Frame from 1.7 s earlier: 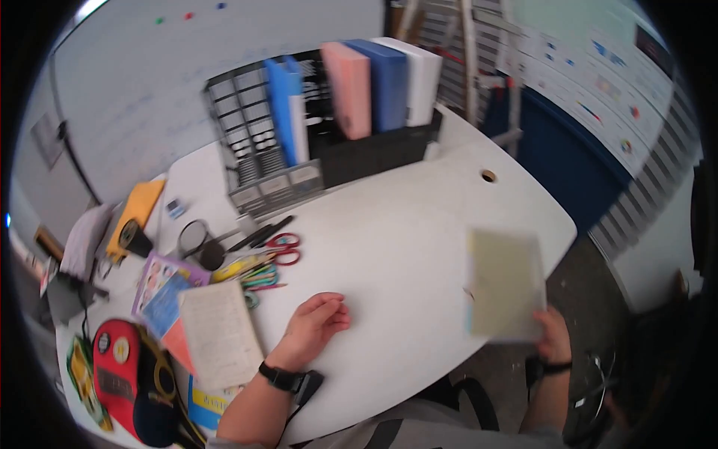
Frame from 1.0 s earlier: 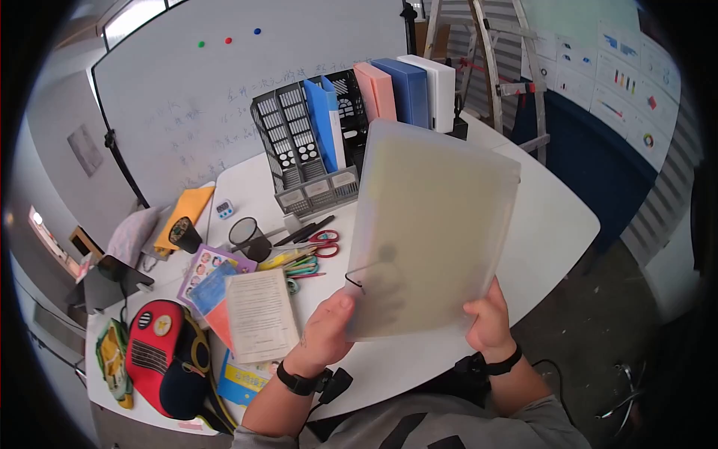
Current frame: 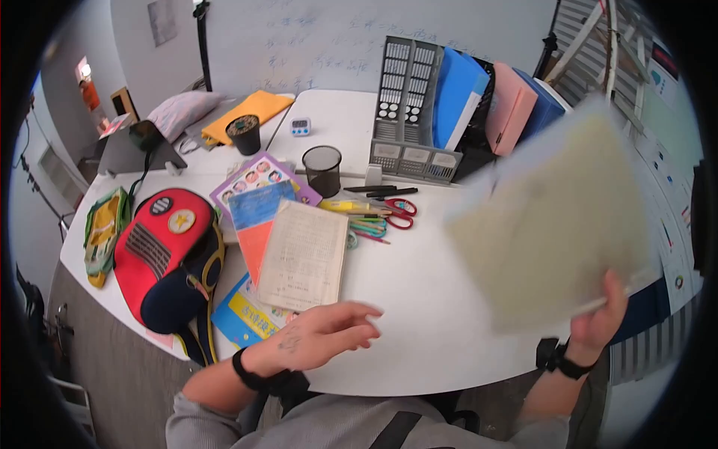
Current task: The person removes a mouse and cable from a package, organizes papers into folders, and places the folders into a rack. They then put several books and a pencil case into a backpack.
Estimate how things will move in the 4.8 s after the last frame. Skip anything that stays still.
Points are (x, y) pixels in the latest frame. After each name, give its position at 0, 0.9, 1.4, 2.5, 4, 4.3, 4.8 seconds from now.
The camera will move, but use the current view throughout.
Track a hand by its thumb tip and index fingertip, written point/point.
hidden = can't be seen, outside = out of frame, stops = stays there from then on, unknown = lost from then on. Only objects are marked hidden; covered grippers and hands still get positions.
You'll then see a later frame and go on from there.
translucent document folder: (555, 219) (434, 71) (434, 103) (430, 109) stops
worn coverless book: (304, 257) (304, 257) (304, 257) (335, 261) (491, 310) stops
orange and blue book: (256, 224) (256, 224) (256, 224) (256, 224) (358, 281) (461, 287) (433, 281)
blue picture book: (249, 315) (249, 315) (249, 315) (249, 315) (249, 315) (249, 315) (285, 309)
left hand: (369, 334)/(380, 324) (260, 336)/(269, 331) (256, 334)/(263, 327) (286, 322)/(292, 304) (310, 252)/(314, 235) (426, 250)/(434, 235) (263, 322)/(246, 287)
right hand: (610, 278)/(609, 247) (439, 68)/(449, 66) (437, 81)/(454, 83) (364, 280)/(354, 264) (472, 366)/(474, 324) (495, 342)/(494, 316) (474, 296)/(481, 253)

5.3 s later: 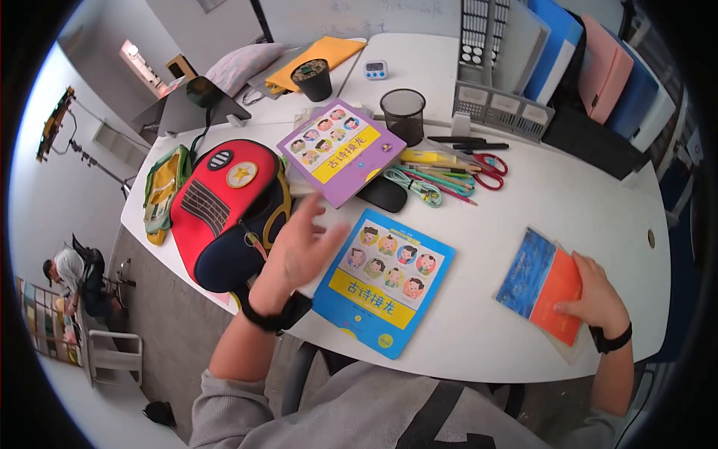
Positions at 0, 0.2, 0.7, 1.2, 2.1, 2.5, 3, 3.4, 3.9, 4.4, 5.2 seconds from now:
worn coverless book: (570, 349) (571, 353) (597, 323) (597, 323) (597, 323) (597, 323) (597, 323) hidden hidden hidden hidden
orange and blue book: (543, 287) (542, 291) (558, 292) (558, 292) (558, 292) (558, 292) (558, 292) (558, 292) (558, 292) (558, 292) (593, 239)
purple picture book with bunch of notebooks: (341, 150) (341, 150) (343, 138) (335, 129) (607, 237) (609, 273) (648, 287) (570, 299) (600, 317) (600, 317) (647, 296)
worn coverless book: hidden hidden hidden (283, 158) (340, 136) (318, 92) (469, 277) (471, 293) (565, 285) (566, 286) (631, 252)
blue picture book: (385, 282) (385, 282) (385, 282) (385, 282) (385, 282) (385, 282) (385, 282) (385, 282) (385, 282) (388, 285) (496, 347)
left hand: (347, 227)/(325, 199) (313, 192)/(318, 206) (295, 161)/(317, 168) (314, 162)/(322, 154) (319, 139)/(302, 123) (309, 73)/(307, 69) (443, 260)/(450, 245) (434, 295)/(449, 263) (545, 287)/(543, 270) (358, 348)/(366, 297) (439, 380)/(475, 367)
right hand: (559, 312)/(577, 256) (557, 302)/(572, 240) (345, 198)/(323, 153) (338, 177)/(324, 143) (654, 312)/(655, 278) (621, 342)/(631, 322) (625, 370)/(642, 358) (551, 359)/(552, 339) (531, 395)/(546, 381) (499, 367)/(503, 344) (578, 313)/(591, 285)

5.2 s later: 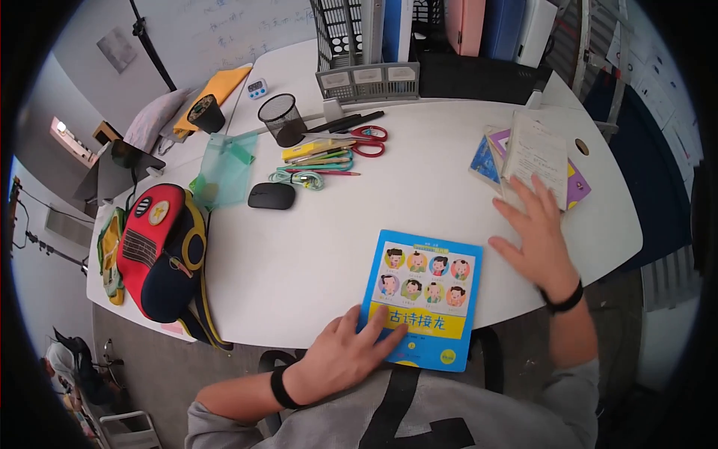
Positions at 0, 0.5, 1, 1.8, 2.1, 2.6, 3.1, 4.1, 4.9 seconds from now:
purple picture book with bunch of notebooks: (572, 185) (498, 152) stops
worn coverless book: (537, 155) (521, 130) stops
blue picture book: (421, 300) (539, 224) (573, 182) (556, 177) stops
green and clear plastic bag: (204, 189) (204, 189) (204, 189) (204, 189) (204, 189) (204, 189) (204, 189) (204, 189) (187, 183)
left hand: (375, 349)/(402, 325) (460, 300)/(492, 267) (259, 191)/(253, 177) (217, 162)/(206, 149) (207, 172)/(203, 159) (216, 174)/(213, 167) (277, 127)/(249, 109) (275, 189)/(270, 182) (165, 178)/(163, 179)
right hand: (502, 238)/(503, 204) (566, 272)/(556, 234) (589, 212)/(590, 206) (411, 270)/(403, 240) (346, 216)/(335, 222) (364, 207)/(348, 205) stops

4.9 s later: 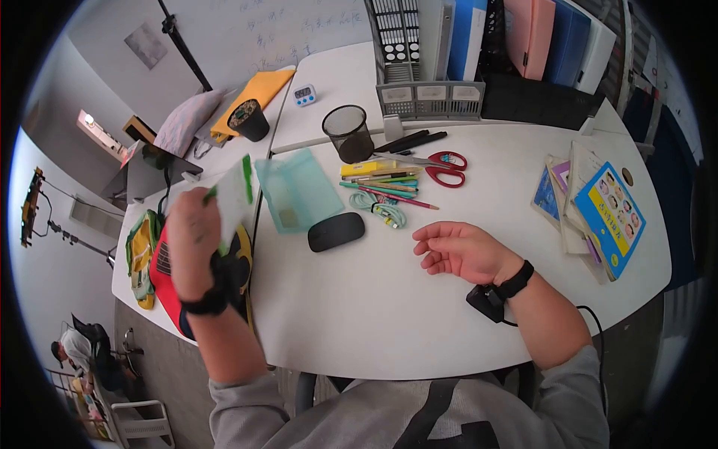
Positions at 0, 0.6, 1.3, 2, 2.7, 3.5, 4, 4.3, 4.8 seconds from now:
black computer mouse: (335, 231) (335, 231) (335, 231) (359, 212) (472, 297) (453, 252) (444, 243) (459, 247) (443, 238)
green and clear plastic bag: (232, 200) (427, 290) (405, 308) (396, 304) (344, 256) (383, 210) (378, 220) (424, 252) (429, 243)
left hand: (209, 198)/(206, 198) (368, 293)/(399, 287) (409, 301)/(419, 291) (389, 308)/(405, 293) (345, 285)/(350, 274) (384, 252)/(406, 245) (391, 262)/(415, 245) (404, 262)/(425, 236) (405, 243)/(413, 231)
right hand: (433, 240)/(416, 236) (465, 251)/(454, 246) (444, 271)/(425, 265) (378, 229)/(361, 191) (492, 329)/(482, 264) (467, 251)/(446, 213) (462, 255)/(445, 227) (463, 272)/(471, 209) (456, 262)/(462, 200)

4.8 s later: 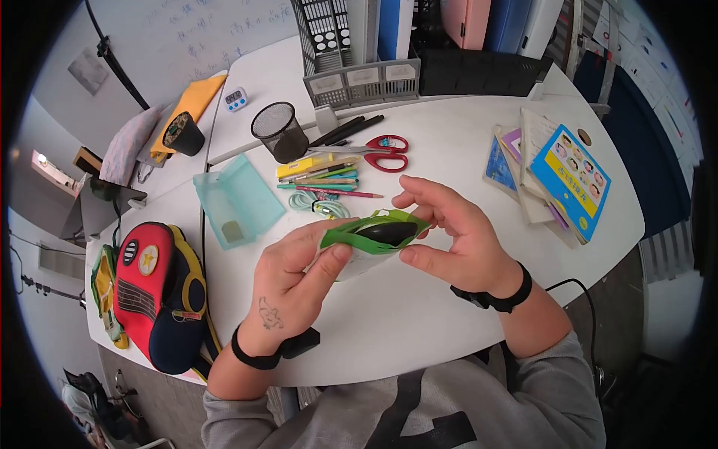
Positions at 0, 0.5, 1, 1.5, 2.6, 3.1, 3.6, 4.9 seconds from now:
black computer mouse: (384, 233) (353, 241) (322, 249) (293, 255) (224, 263) (195, 269) (225, 250) (233, 248)
green and clear plastic bag: (370, 240) (367, 263) (380, 269) (298, 275) (244, 261) (223, 256) (250, 233) (257, 238)
coiled mint green cable: (319, 205) (319, 205) (319, 205) (319, 205) (319, 205) hidden hidden (346, 245)
left hand: (342, 246)/(351, 229) (348, 231)/(364, 244) (363, 252)/(372, 249) (207, 225)/(310, 194) (182, 250)/(245, 204) (204, 259)/(262, 220) (222, 236)/(257, 208) (234, 243)/(253, 215)
right hand: (405, 256)/(400, 188) (400, 260)/(399, 228) (401, 286)/(411, 273) (352, 310)/(370, 308) (265, 244)/(282, 250) (212, 234)/(236, 232) (264, 258)/(270, 245) (351, 244)/(346, 231)

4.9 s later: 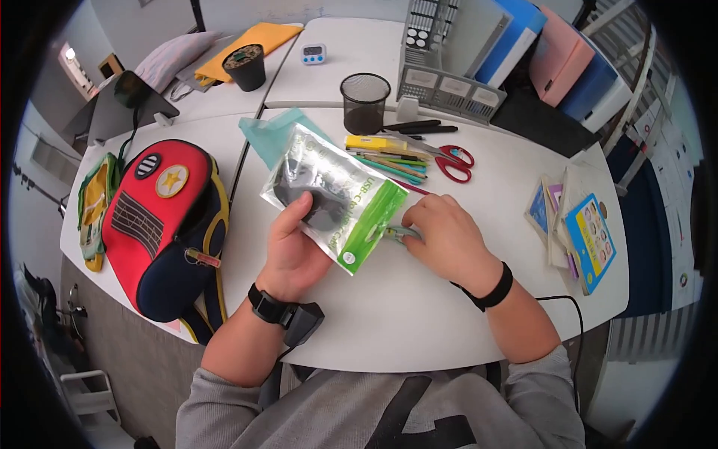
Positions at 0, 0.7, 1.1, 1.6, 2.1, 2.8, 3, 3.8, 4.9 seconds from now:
black computer mouse: (311, 199) (328, 199) (333, 204) (334, 204) (346, 213) (370, 231) (377, 236) (383, 245) (412, 258)
green and clear plastic bag: (332, 198) (342, 203) (351, 207) (356, 209) (362, 218) (393, 228) (399, 234) (403, 236) (416, 239)
coiled mint green cable: (398, 233) (419, 231) (425, 230) (417, 245) (422, 246) (413, 220) (401, 219) (396, 222) (387, 224)
left hand: (308, 194)/(332, 173) (306, 190)/(338, 176) (320, 195)/(346, 181) (330, 201)/(350, 187) (325, 196)/(360, 188) (386, 245)/(389, 216) (393, 250)/(398, 224) unknown
right hand: (415, 234)/(414, 220) (464, 248)/(468, 240) (467, 246)/(473, 242) (457, 258)/(458, 246) (464, 260)/(459, 241) (462, 244)/(467, 229) (453, 250)/(463, 237) (466, 253)/(451, 221) (465, 242)/(452, 240)

